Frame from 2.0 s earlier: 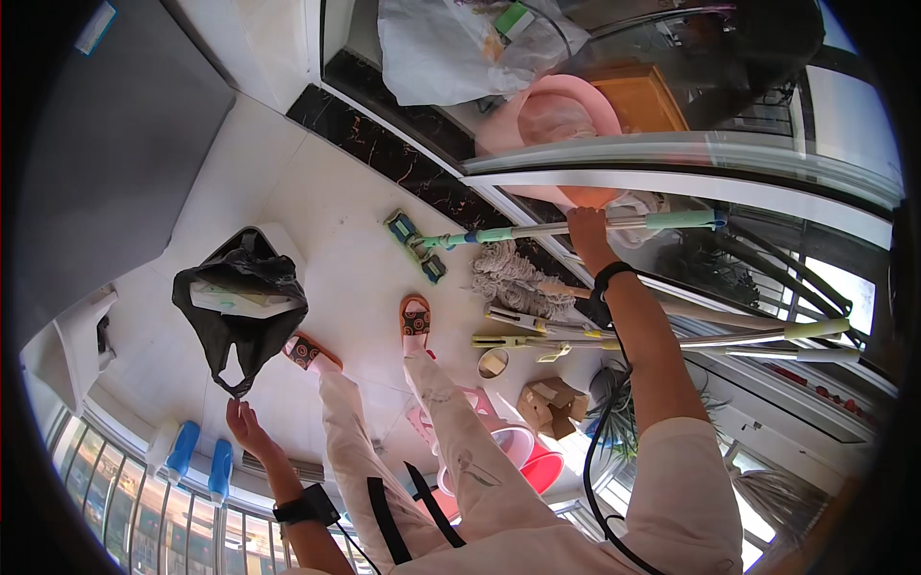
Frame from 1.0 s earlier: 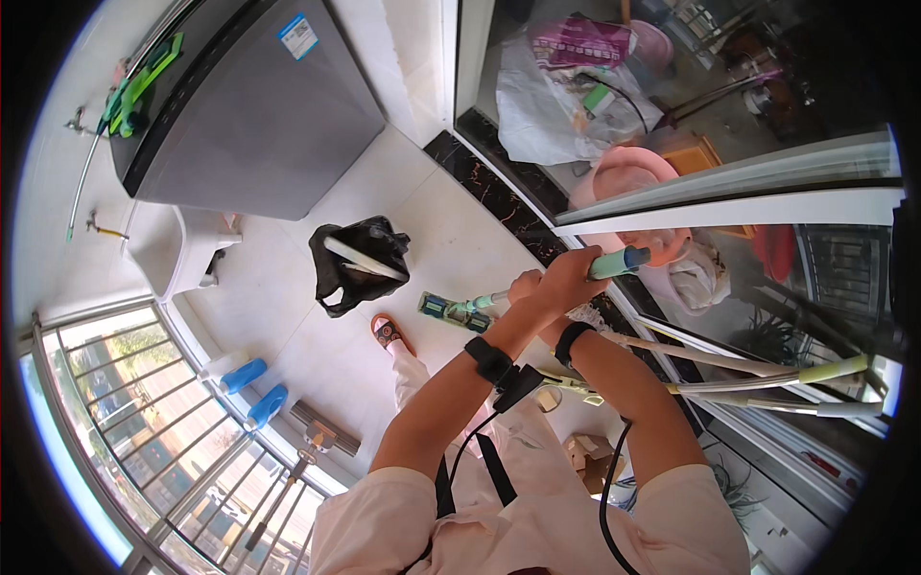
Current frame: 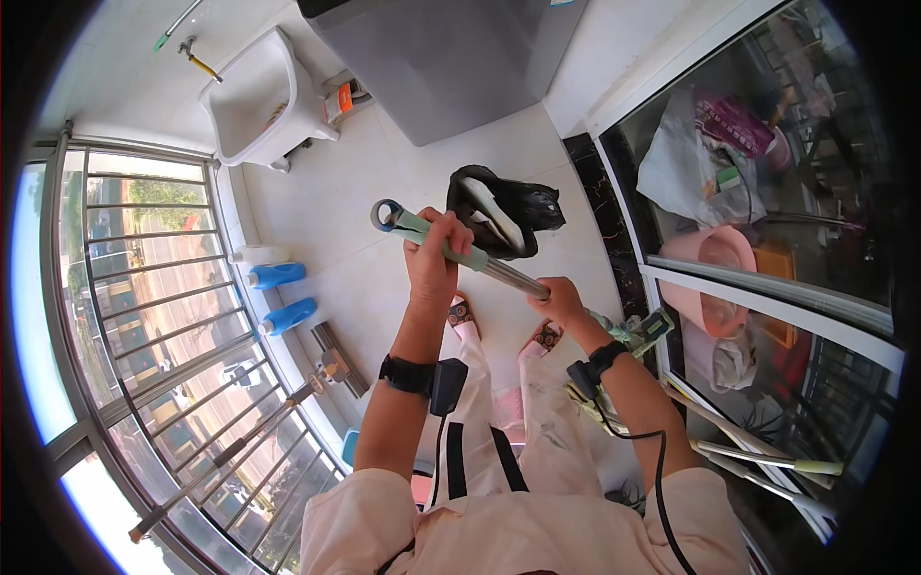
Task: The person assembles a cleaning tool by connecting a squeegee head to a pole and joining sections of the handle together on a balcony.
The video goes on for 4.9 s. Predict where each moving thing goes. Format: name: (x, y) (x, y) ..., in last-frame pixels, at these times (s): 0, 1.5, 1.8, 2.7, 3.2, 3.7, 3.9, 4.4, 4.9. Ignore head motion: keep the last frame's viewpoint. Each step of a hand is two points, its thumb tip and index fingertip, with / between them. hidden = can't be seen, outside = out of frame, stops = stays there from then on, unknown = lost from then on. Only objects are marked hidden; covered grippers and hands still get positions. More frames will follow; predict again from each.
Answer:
metal mop pole with mint sleeve and blue collar: (558, 300) (637, 306) (670, 301) (647, 341) (628, 337) (604, 323) (600, 334) (609, 357) (602, 367)
mint handle section with blue hanging loop: (432, 237) (473, 224) hidden hidden hidden hidden hidden hidden hidden
green flat mop head with teal clips: (636, 336) (648, 353) (618, 316) (516, 308) (456, 299) (422, 260) (428, 249) (512, 209) (519, 208)
green cloth mop pad: (642, 341) (648, 360) (617, 324) (510, 312) (449, 303) (416, 257) (420, 246) (503, 202) (520, 195)
left hand: (453, 219)/(441, 237) (480, 216)/(468, 213) (477, 227)/(454, 217) (551, 320)/(555, 328) (509, 301)/(511, 306) (493, 273)/(498, 273) (507, 270)/(510, 264) (492, 248)/(485, 245) (515, 221)/(504, 219)
right hand: (525, 298)/(535, 296) (623, 296)/(631, 303) (679, 278)/(682, 297) (742, 332)/(732, 348) (713, 341)/(694, 339) (613, 342)/(624, 312) (596, 349)/(605, 342) (604, 372)/(611, 378) (595, 382)/(601, 383)

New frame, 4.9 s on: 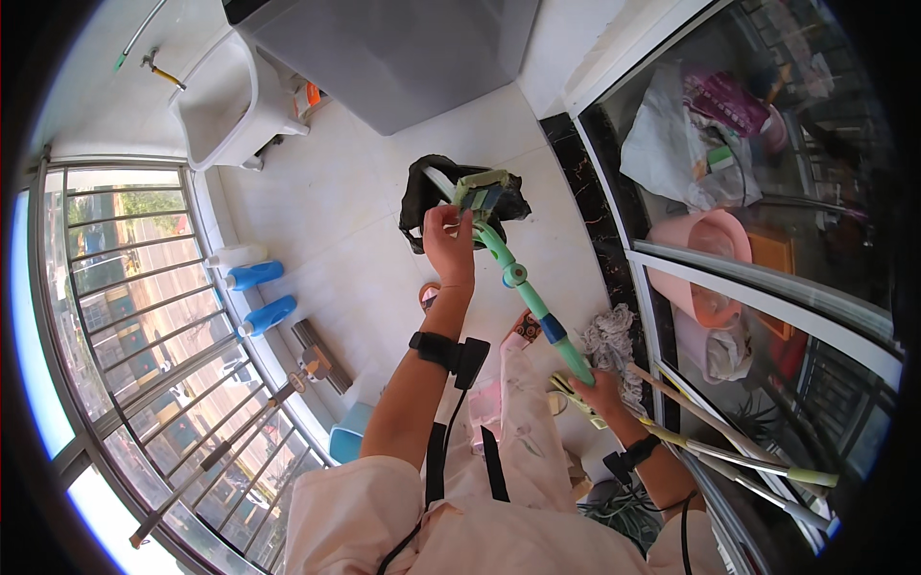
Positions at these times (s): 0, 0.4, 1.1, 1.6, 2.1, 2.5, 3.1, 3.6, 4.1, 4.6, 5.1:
metal mop pole with mint sleeve and blue collar: (578, 367) (575, 369) (591, 369) (595, 371) (601, 372) (578, 361) (582, 368) (590, 367) (595, 358) (597, 355) (614, 343)
green flat mop head with teal clips: (479, 198) (452, 227) (464, 221) (487, 223) (502, 220) (462, 213) (467, 220) (483, 217) (485, 207) (476, 216) (475, 219)
green cloth mop pad: (479, 184) (447, 217) (461, 213) (486, 214) (498, 212) (457, 204) (465, 211) (480, 209) (483, 198) (474, 207) (467, 213)
left hand: (471, 215)/(459, 213) (457, 222)/(429, 238) (432, 232)/(418, 240) (444, 264)/(429, 255) (449, 264)/(428, 249) (453, 262)/(447, 255) (424, 243)/(423, 241) (441, 239)/(437, 232) (442, 246)/(433, 238) (429, 244)/(427, 232) (438, 224)/(439, 201)
right hand: (570, 383)/(578, 383) (569, 382)/(585, 380) (589, 387)/(603, 380) (587, 387)/(595, 378) (592, 381)/(597, 378) (572, 376)/(580, 368) (575, 381)/(586, 378) (581, 382)/(590, 380) (587, 375)/(596, 372) (594, 369)/(607, 368) (617, 356)/(632, 353)

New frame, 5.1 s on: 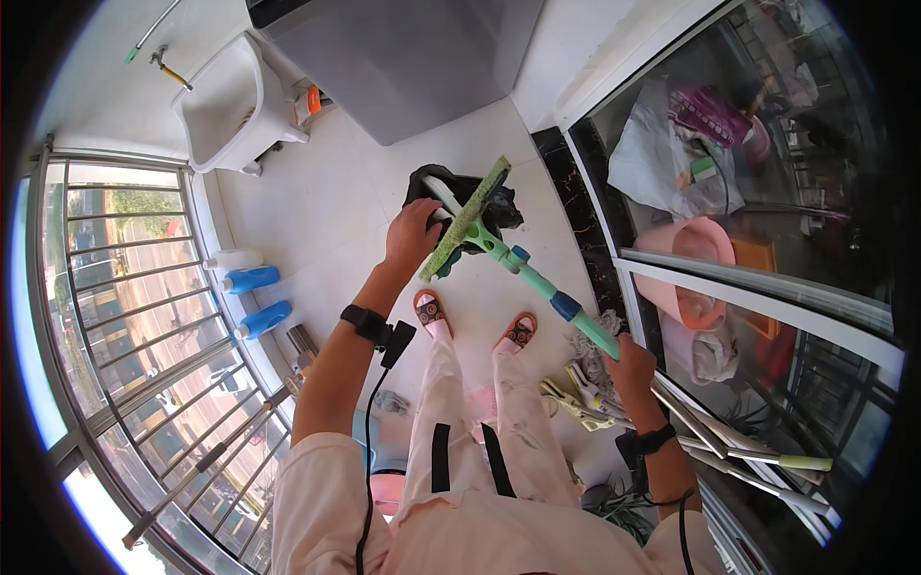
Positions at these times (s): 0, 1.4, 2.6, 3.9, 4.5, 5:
metal mop pole with mint sleeve and blue collar: (603, 339) (588, 353) (584, 356) (604, 350) (621, 336) (611, 315)
green flat mop head with teal clips: (472, 224) (420, 263) (419, 262) (444, 242) (449, 218) (436, 235)
green cloth mop pad: (465, 218) (394, 269) (364, 266) (414, 208) (412, 167) (414, 183)
left hand: (438, 228)/(438, 207) (391, 240)/(411, 218) (418, 247)/(429, 222) (421, 220)/(419, 219) (416, 184)/(413, 184) (412, 180)/(411, 180)
right hand: (606, 351)/(620, 348) (596, 373)/(612, 359) (598, 381)/(611, 366) (603, 365)/(620, 358) (622, 353)/(638, 340) (625, 329)/(631, 310)

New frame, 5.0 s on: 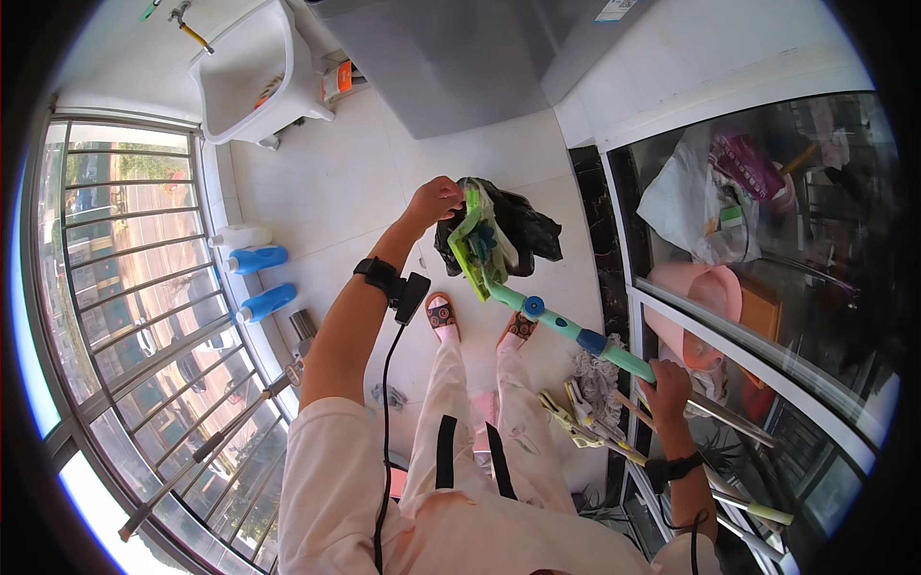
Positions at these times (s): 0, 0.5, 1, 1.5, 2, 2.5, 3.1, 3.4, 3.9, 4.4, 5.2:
metal mop pole with mint sleeve and blue collar: (635, 365) (624, 355) (621, 352) (626, 359) (652, 389) (662, 397) (615, 368) (609, 356) (628, 370) (639, 376) (623, 368)
green flat mop head with teal clips: (476, 257) (476, 273) (481, 274) (474, 290) (508, 293) (550, 250) (494, 225) (495, 224) (519, 212) (531, 222) (509, 216)
green cloth mop pad: (479, 220) (494, 254) (498, 247) (489, 221) (481, 228) (476, 241) (453, 220) stops
left hand: (460, 196)/(459, 195) (465, 254)/(470, 236) (473, 240)/(481, 236) (452, 201)/(458, 200) (465, 240)/(471, 223) (464, 271)/(465, 262) (441, 278)/(429, 271) (458, 268)/(457, 263) (485, 263)/(476, 255) (517, 233)/(509, 208) (522, 263)/(528, 268)
right hand: (643, 379)/(654, 364) (634, 371)/(641, 351) (633, 368)/(638, 347) (637, 374)/(641, 351) (660, 405)/(670, 385) (665, 412)/(676, 397) (615, 382)/(627, 367) (611, 370)/(621, 358) (628, 385)/(637, 374) (642, 394)/(650, 383) (626, 385)/(633, 377)

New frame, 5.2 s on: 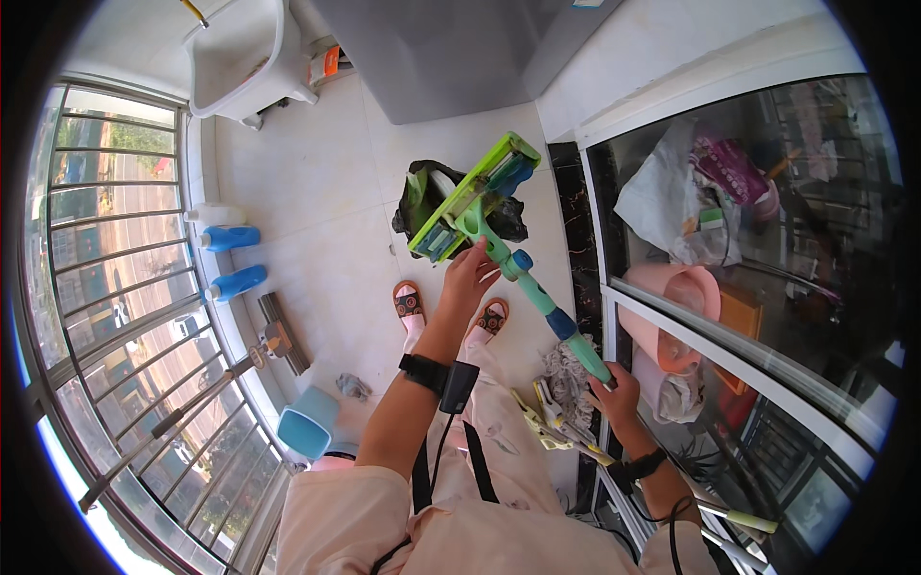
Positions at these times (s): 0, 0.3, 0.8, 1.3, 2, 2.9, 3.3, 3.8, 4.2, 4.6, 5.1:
metal mop pole with mint sleeve and blue collar: (590, 359) (578, 360) (572, 358) (553, 336) (561, 330) (552, 341) (556, 342) (556, 348) (556, 341) (563, 340) (553, 322)
green flat mop head with teal clips: (473, 197) (447, 209) (434, 210) (410, 206) (401, 220) (405, 217) (419, 195) (427, 200) (420, 200) (408, 211) (401, 208)
left hand: (482, 241)/(489, 248) (483, 218)/(480, 232) (476, 215)/(476, 225) (452, 194)/(455, 203) (423, 209)/(429, 213) (448, 252)/(424, 234) (451, 240)/(429, 210) (459, 237)/(443, 211) (456, 244)/(431, 215) (440, 239)/(417, 216) (446, 244)/(425, 218)
right hand: (593, 378)/(601, 369) (575, 377)/(589, 369) (569, 370)/(578, 364) (547, 353)/(557, 354) (554, 345)/(562, 344) (546, 358)/(555, 354) (550, 361)/(557, 356) (552, 363)/(562, 360) (551, 362)/(559, 360) (552, 355)/(560, 353) (546, 337)/(555, 334)

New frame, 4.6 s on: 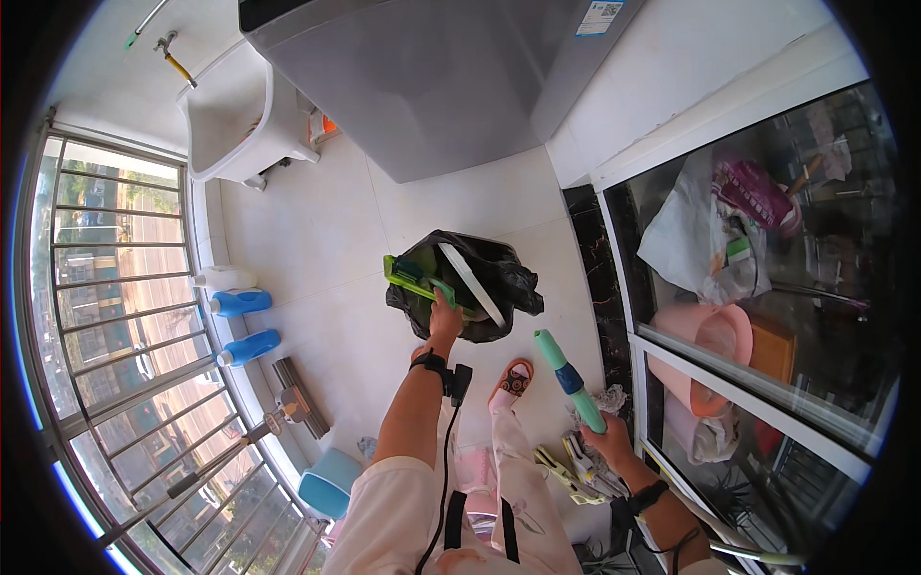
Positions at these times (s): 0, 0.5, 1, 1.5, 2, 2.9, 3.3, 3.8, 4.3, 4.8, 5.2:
metal mop pole with mint sleeve and blue collar: (589, 411) (578, 395) (584, 395) (569, 402) (550, 413) (544, 392) (539, 395) (520, 386) (496, 383) (512, 395) (505, 408)
bright green flat mop head with dark clips: hidden hidden outside outside outside (445, 323) (442, 297) (440, 280) (431, 267) stops
left hand: (453, 309)/(428, 285) (460, 314)/(436, 287) (393, 190)/(391, 171) outside (232, 48)/outside (430, 327)/(434, 297) (453, 307)/(446, 291) (454, 300)/(448, 277) (451, 271)/(457, 284) (438, 272)/(454, 289) (436, 275)/(439, 302)
right hand: (578, 428)/(586, 424) (571, 412)/(580, 408) (580, 417)/(591, 413) (553, 424)/(568, 421) (527, 435)/(543, 437) (532, 412)/(544, 411) (527, 412)/(538, 412) (509, 402)/(522, 405) (495, 422)/(513, 415) (527, 434)/(539, 433) (518, 447)/(531, 450)

